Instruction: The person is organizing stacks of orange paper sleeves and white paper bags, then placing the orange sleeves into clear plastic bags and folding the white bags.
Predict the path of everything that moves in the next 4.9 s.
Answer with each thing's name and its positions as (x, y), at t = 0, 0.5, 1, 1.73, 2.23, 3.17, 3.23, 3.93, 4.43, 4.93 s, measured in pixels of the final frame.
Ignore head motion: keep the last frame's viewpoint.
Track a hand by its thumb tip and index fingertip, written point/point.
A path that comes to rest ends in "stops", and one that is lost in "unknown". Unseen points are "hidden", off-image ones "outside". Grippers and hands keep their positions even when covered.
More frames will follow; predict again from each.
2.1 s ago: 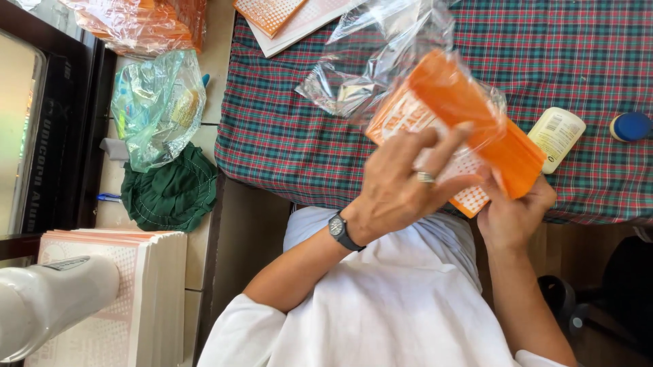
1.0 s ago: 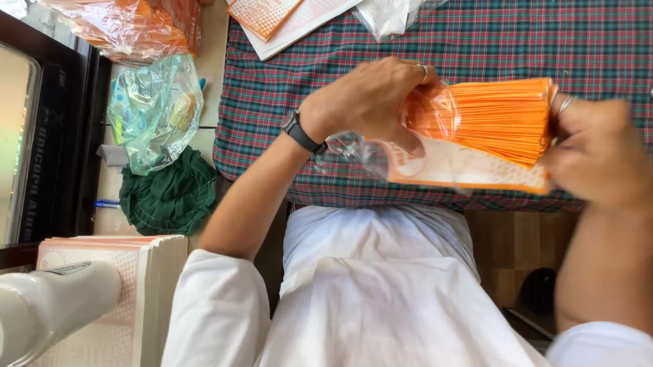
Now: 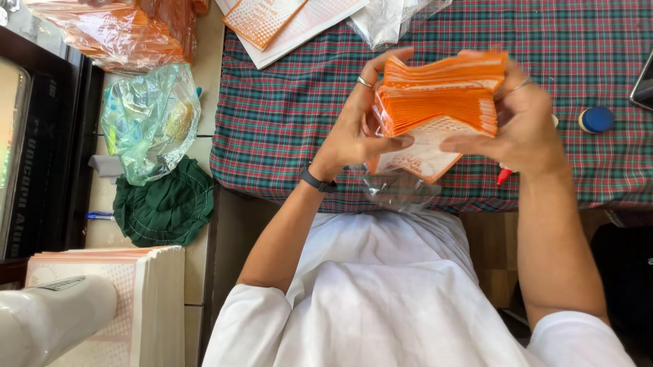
stack of orange paper sleeves: (437, 110) (427, 107) (431, 110) (424, 94) (425, 91) (417, 93) (417, 89) (436, 90) (443, 85) (448, 102)
clear plastic bag: (410, 143) (417, 132) (429, 122) (425, 99) (442, 89) (435, 81) (435, 76) (451, 72) (461, 71) (449, 92)
left hand: (413, 136)/(406, 54) (424, 149)/(388, 39) (423, 150)/(379, 44) (420, 122)/(373, 6) (418, 130)/(374, 4) (398, 112)/(338, 5) (409, 111)/(351, 11) (433, 96)/(377, 32) (453, 129)/(402, 54) (421, 72)/(431, 66)
right hand: (445, 145)/(472, 56) (417, 180)/(470, 38) (448, 167)/(488, 27) (498, 82)/(498, 67) unknown

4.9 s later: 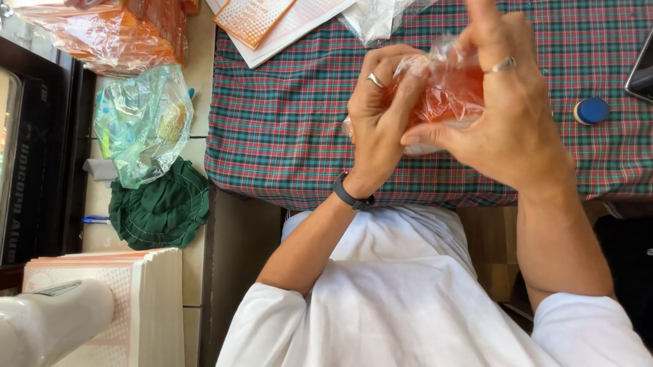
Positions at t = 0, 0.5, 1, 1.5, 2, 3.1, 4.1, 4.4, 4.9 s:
stack of orange paper sleeves: (439, 100) (444, 96) (396, 120) (398, 122) (397, 140) (398, 133) (427, 111) (425, 99) (428, 103)
clear plastic bag: (439, 90) (464, 91) (411, 119) (408, 120) (411, 137) (405, 133) (441, 87) (437, 81) (447, 73)
left hand: (410, 71)/(421, 65) (377, 139)/(369, 96) (368, 142)/(341, 87) (361, 127)/(341, 94) (360, 146)/(341, 122) (352, 143)/(339, 104) (442, 62)/(411, 92) (395, 62)/(396, 66) (391, 69)/(397, 68)
right hand: (396, 142)/outside (541, 81)/(569, 67) (500, 119)/(485, 74) (454, 111)/(458, 89) (460, 138)/(472, 95) (476, 130)/(468, 83) (524, 65)/(555, 64) (484, 128)/(514, 9) (476, 56)/(476, 63)

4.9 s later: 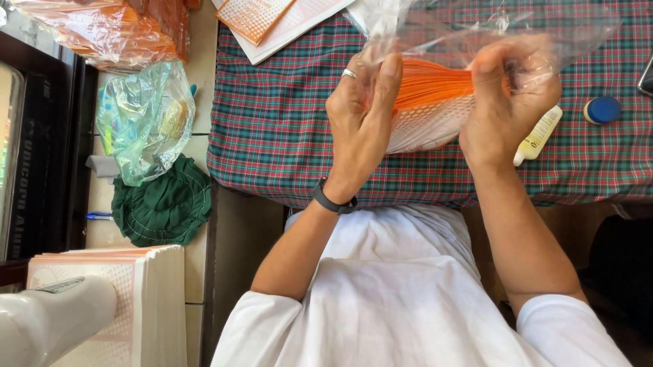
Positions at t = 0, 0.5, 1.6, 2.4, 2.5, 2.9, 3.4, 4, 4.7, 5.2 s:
stack of orange paper sleeves: (434, 102) (437, 123) (437, 110) (437, 134) (433, 117) (445, 134) (452, 98) (434, 126) (390, 108) (395, 107)
clear plastic bag: (454, 71) (450, 94) (451, 96) (448, 128) (444, 112) (446, 110) (461, 78) (446, 97) (410, 106) (412, 102)
left hand: (395, 67)/(401, 66) (404, 66)/(405, 112) (394, 156)/(387, 137) (415, 151)/(380, 59) (413, 137)/(396, 61) (413, 77)/(411, 118) (397, 63)/(426, 49) (467, 64)/(418, 16) (330, 93)/(325, 96) (370, 125)/(348, 95)
right hand: (484, 53)/(484, 61) (513, 61)/(461, 112) (463, 145)/(478, 109) (455, 173)/(493, 79) (460, 157)/(503, 70) (501, 98)/(480, 121) (544, 52)/(494, 54) (444, 72)/(471, 51) (489, 98)/(496, 89) (452, 103)/(460, 63)

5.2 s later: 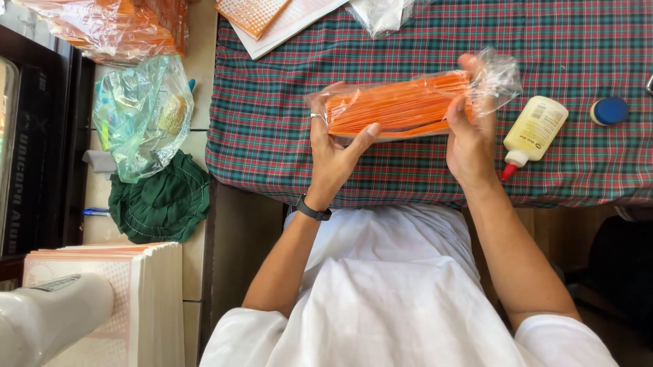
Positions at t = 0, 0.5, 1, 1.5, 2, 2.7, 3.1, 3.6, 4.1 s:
stack of orange paper sleeves: (398, 107) (407, 105) (406, 110) (399, 111) (391, 109) (440, 96) (388, 105) (408, 128) (409, 137)
clear plastic bag: (416, 102) (421, 102) (418, 102) (410, 107) (404, 106) (459, 69) (372, 75) (417, 104) (413, 120)
left hand: (372, 125)/(351, 93) (351, 98)/(350, 96) (341, 88)/(350, 83) (341, 87)/(344, 77) (357, 86)/(295, 32) (401, 69)/(401, 60) (338, 95)/(338, 80) (417, 92)/(399, 109) (417, 88)/(386, 62)
right hand: (457, 103)/(466, 62) (471, 88)/(495, 89) (457, 103)/(481, 81) (464, 89)/(472, 96) (447, 86)/(464, 87) (559, 85)/(569, 2) (422, 68)/(416, 53) (404, 98)/(411, 57) (412, 75)/(424, 81)

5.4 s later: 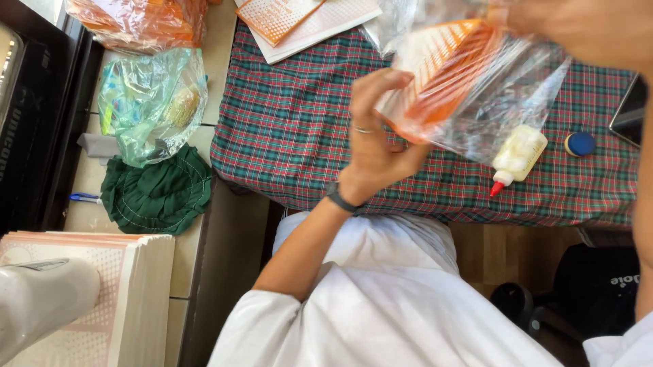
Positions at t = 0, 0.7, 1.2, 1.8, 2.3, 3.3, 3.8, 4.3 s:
stack of orange paper sleeves: (441, 80) (414, 222) (458, 206) (406, 161) (397, 147) (373, 154) (374, 150) (389, 152)
clear plastic bag: (469, 87) (428, 206) (459, 192) (419, 155) (413, 145) (378, 155) (380, 151) (391, 151)
left hand: (430, 124)/(397, 82) (386, 313)/(392, 253) (413, 160)/(430, 115) (404, 164)/(428, 108) (437, 135)/(437, 124) (437, 140)/(427, 142) (444, 175)/(421, 157) (401, 149)/(416, 136)
right hand: (498, 12)/(481, 33) (531, 142)/(490, 136) (450, 121)/(430, 132) (446, 115)/(436, 128) (466, 131)/(463, 120) (440, 154)/(444, 139) (435, 163)/(445, 146) (436, 144)/(437, 129)

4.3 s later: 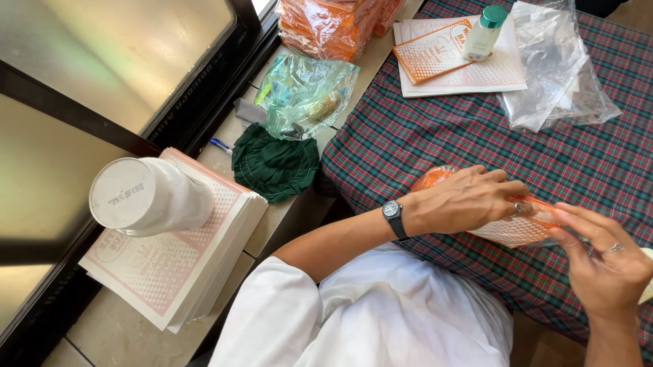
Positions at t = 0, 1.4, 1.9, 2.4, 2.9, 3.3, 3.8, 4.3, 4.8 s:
stack of orange paper sleeves: (495, 212) outside outside outside outside outside outside outside outside
clear plastic bag: (498, 212) outside outside outside outside outside outside outside outside
pink plastic phone stand: hidden outside outside outside (402, 14) outside outside (416, 7) outside
left hand: (509, 214)/(530, 209) outside outside outside outside outside outside outside outside
right hand: (551, 224)/(559, 211) outside outside outside outside outside outside outside outside

